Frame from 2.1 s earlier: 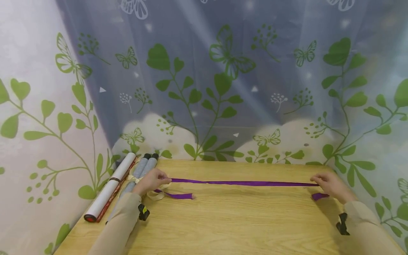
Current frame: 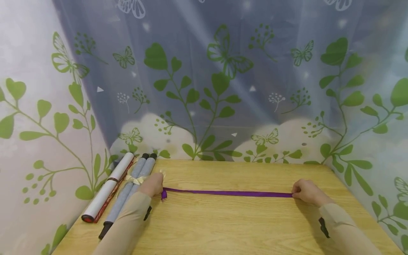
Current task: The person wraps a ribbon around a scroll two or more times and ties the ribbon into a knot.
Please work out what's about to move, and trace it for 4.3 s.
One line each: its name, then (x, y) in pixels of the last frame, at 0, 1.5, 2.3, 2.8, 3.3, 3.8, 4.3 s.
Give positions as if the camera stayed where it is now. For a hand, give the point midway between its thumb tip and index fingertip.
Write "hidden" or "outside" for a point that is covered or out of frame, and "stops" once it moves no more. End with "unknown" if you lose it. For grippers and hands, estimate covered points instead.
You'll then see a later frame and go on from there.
left hand: (162, 183) (162, 179) (145, 176) (128, 179) (115, 183) stops
right hand: (288, 192) (283, 183) (280, 181) (281, 181) (281, 180) (280, 181) (278, 182)

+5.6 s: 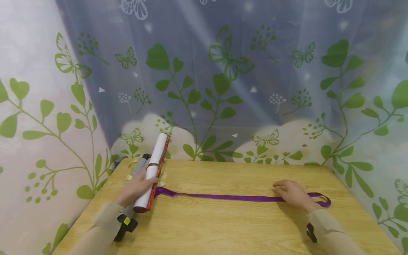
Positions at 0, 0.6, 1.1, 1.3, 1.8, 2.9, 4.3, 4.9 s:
purple ribbon: (236, 198) (236, 198) (236, 198) (236, 198) (236, 198) (236, 198) (230, 192) (226, 190)
white scroll with red edge: (152, 171) (179, 175) (199, 182) (207, 184) (226, 189) (236, 196) (231, 197) (231, 197)
left hand: (159, 169) (183, 170) (201, 175) (209, 177) (225, 181) (232, 188) (224, 186) (221, 186)
right hand: (269, 185) (259, 185) (249, 185) (243, 185) (235, 183) (238, 189) (243, 186) (242, 186)

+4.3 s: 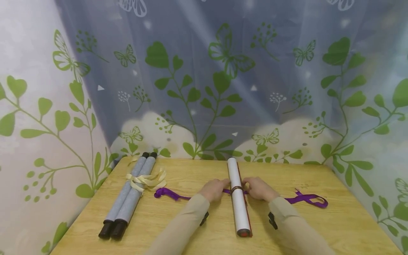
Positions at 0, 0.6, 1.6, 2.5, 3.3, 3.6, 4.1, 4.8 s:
purple ribbon: (229, 191) (226, 189) (235, 191) (236, 188) (232, 175) (232, 175) (232, 177) (232, 172)
left hand: (224, 185) (221, 184) (206, 184) (217, 165) (226, 156) (226, 158) (226, 161) (225, 164)
right hand: (242, 185) (242, 185) (245, 191) (240, 169) (223, 164) (227, 164) (228, 162) (230, 157)

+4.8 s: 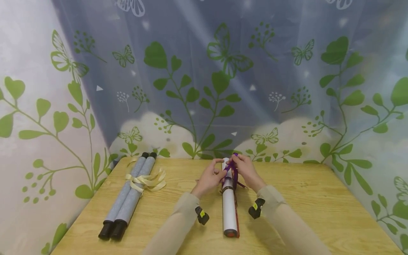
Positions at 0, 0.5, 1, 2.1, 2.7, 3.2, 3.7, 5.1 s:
purple ribbon: (231, 172) (232, 173) (232, 174) (228, 171) (228, 171) (228, 182) stops
left hand: (225, 163) (228, 171) (229, 169) (214, 156) (208, 165) (196, 172) (186, 174) (194, 175)
right hand: (230, 157) (228, 158) (230, 158) (239, 153) (257, 152) (270, 162) (269, 168) (274, 168)

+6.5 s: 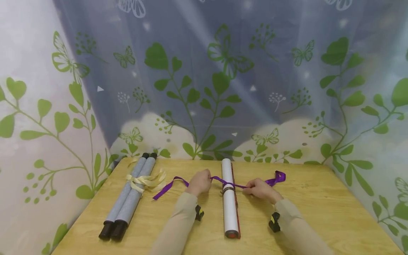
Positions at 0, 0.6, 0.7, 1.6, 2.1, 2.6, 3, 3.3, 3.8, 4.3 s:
left hand: (211, 177) (221, 159) (224, 158) (225, 156) (225, 158) (225, 158) (227, 159) stops
right hand: (243, 189) (243, 186) (244, 185) (261, 152) (265, 183) (251, 173) (237, 161) (231, 161) (233, 162) (227, 162)

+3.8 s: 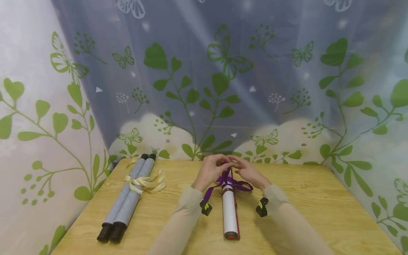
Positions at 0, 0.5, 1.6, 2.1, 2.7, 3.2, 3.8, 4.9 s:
left hand: (230, 161) (229, 160) (217, 169) (218, 180) (215, 170) (220, 165) (232, 175) (228, 169)

